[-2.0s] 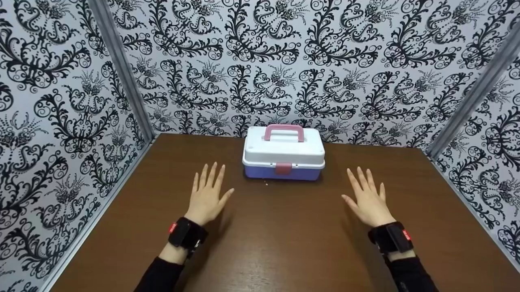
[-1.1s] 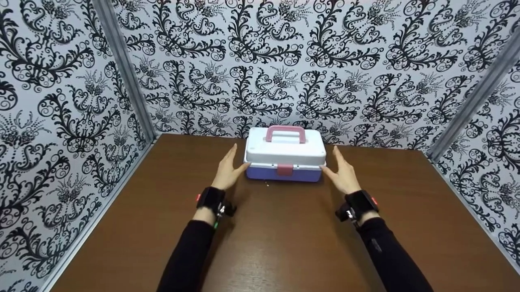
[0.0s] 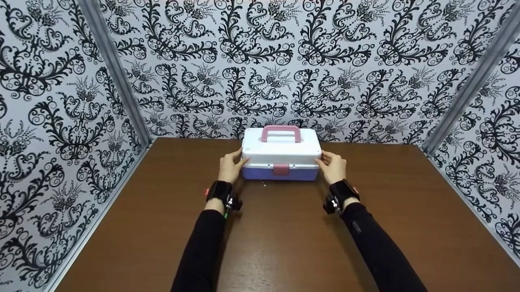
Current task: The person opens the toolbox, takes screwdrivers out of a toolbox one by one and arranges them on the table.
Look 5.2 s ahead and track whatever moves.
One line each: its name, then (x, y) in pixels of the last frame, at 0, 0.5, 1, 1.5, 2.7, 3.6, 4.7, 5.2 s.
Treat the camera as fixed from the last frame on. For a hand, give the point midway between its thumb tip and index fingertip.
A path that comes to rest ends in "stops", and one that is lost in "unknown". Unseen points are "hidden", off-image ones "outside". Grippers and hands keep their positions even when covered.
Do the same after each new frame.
white and purple toolbox with pink handle: (281, 154) (281, 157) (281, 162) (282, 168) (284, 181) stops
left hand: (247, 154) (247, 157) (246, 162) (245, 170) (245, 183) (261, 151) (284, 154) (279, 162)
right hand: (320, 157) (320, 160) (321, 165) (323, 174) (328, 189) stops

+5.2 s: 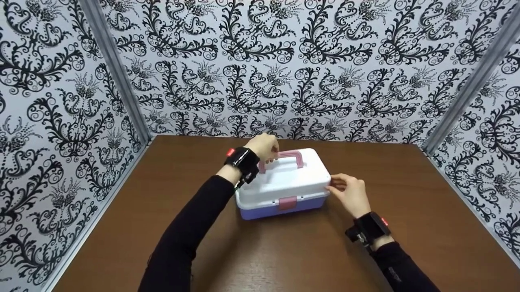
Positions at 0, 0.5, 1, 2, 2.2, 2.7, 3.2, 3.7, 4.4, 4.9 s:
white and purple toolbox with pink handle: (283, 183) (274, 192) (266, 195) stops
left hand: (279, 160) (273, 165) (268, 171) (267, 170) stops
right hand: (328, 185) (311, 190) (299, 182) (294, 192) (296, 194) (298, 193) (300, 188) (306, 192) (296, 191) (296, 191)

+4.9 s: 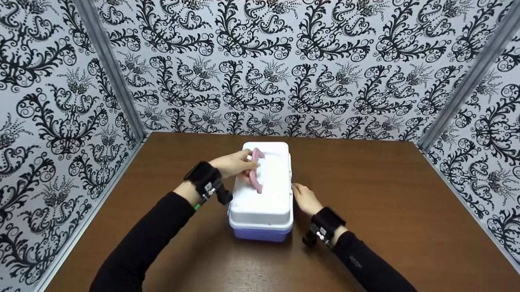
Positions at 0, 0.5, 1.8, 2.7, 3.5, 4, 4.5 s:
white and purple toolbox with pink handle: (262, 191) (258, 188) (243, 187) (239, 192) stops
left hand: (261, 164) (236, 158) (193, 167) (191, 190) (180, 198) (180, 194) (175, 171)
right hand: (293, 188) (292, 190) (292, 189) (291, 189) (291, 189) (290, 189) (289, 178)

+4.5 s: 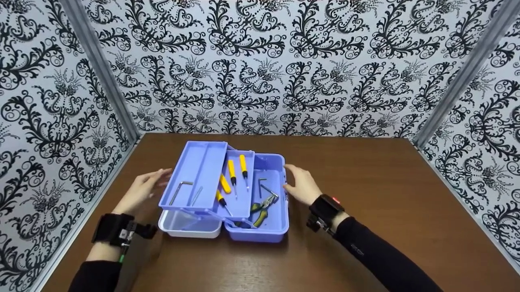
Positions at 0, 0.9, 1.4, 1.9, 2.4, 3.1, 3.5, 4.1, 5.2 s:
yellow-handled screwdriver: (245, 170) (245, 170) (244, 170) (244, 169) (243, 167) (246, 164) (258, 158) (286, 154) (317, 187)
right hand: (285, 178) (248, 168) (243, 169) (243, 168) (241, 171) (246, 166) (260, 158) (283, 155) (318, 185)

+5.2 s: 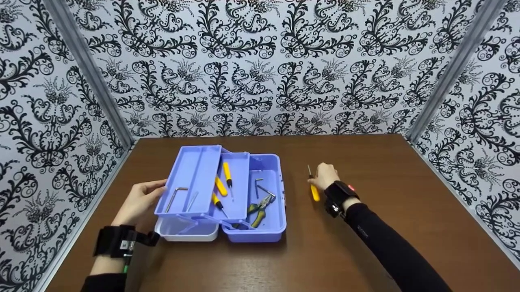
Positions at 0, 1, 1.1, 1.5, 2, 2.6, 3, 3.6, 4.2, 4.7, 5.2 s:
yellow-handled screwdriver: (313, 186) (312, 197) stops
right hand: (314, 184) (312, 195) (312, 194) (315, 188) (313, 166) (286, 163) (260, 167) (233, 179) (231, 181) (236, 184) (238, 179)

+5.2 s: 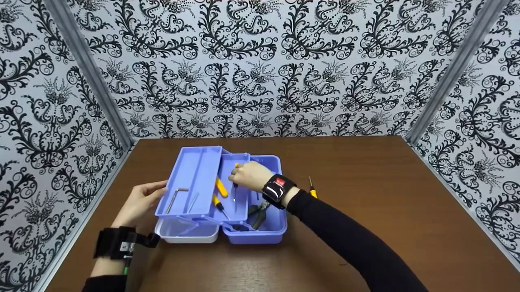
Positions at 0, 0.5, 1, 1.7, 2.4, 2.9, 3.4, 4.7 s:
yellow-handled screwdriver: (236, 179) (245, 168) (262, 164) (283, 167) (317, 184) (326, 194) (323, 198) (324, 198)
right hand: (239, 180) (250, 167) (263, 167) (285, 173) (318, 185) (326, 196) stops

